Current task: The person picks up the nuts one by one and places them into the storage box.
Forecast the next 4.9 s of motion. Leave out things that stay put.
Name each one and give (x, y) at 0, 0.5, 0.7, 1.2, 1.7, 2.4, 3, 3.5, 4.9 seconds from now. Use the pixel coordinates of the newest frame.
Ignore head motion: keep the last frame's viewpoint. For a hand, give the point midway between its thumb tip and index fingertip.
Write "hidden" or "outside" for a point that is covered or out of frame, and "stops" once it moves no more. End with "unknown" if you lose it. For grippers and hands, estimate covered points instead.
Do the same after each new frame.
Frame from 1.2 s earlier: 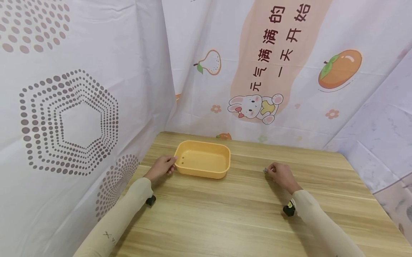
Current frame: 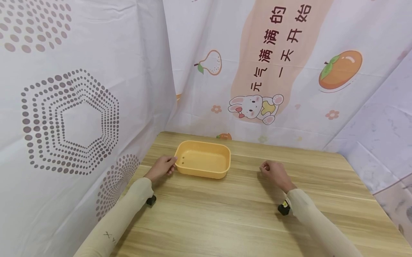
small metal nut: (261, 168) (257, 167) (255, 167) (251, 166) (247, 165) (242, 165) (238, 164) (235, 164) (228, 163)
right hand: (261, 170) (257, 169) (255, 168) (251, 168) (247, 167) (242, 167) (238, 166) (234, 165) (227, 165)

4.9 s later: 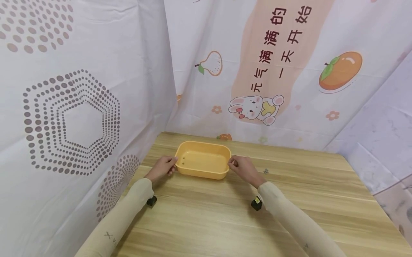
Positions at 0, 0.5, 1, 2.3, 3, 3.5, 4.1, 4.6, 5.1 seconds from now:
right hand: (227, 165) (229, 166) (239, 170) (266, 174) (271, 176) (270, 176) (267, 176) stops

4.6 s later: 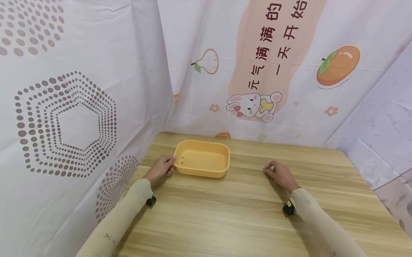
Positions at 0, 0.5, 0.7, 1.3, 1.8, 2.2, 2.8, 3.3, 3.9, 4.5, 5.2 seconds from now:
small metal nut: hidden hidden hidden hidden hidden hidden (270, 172) (269, 171) (266, 169) (263, 168) (258, 165)

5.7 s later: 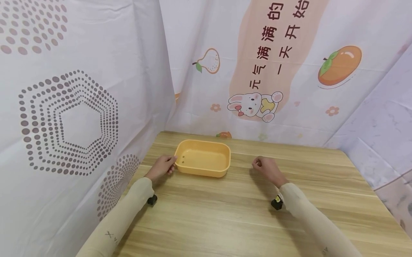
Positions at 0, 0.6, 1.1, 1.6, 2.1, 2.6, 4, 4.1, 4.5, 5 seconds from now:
small metal nut: (253, 163) (246, 162) (241, 162) (235, 161) (231, 161) (228, 159) hidden hidden hidden hidden
right hand: (254, 166) (247, 164) (241, 164) (234, 163) (230, 163) (228, 162) (245, 166) (246, 167) (249, 167) (254, 168)

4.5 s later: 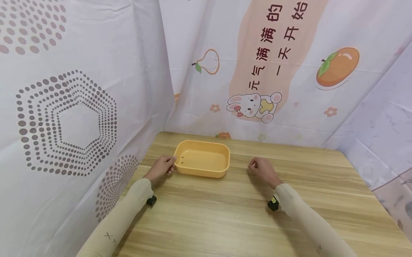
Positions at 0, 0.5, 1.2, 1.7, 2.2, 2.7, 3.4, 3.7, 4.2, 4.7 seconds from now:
right hand: (249, 168) (254, 169) (262, 170) (267, 171) stops

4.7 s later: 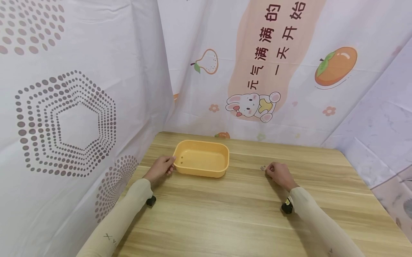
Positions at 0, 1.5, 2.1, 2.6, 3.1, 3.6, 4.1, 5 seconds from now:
small metal nut: (266, 169) (262, 166) (258, 164) (253, 163) (247, 163) (241, 162) (237, 161) (230, 162)
right hand: (267, 172) (262, 168) (258, 166) (254, 165) (247, 164) (241, 163) (237, 162) (229, 164)

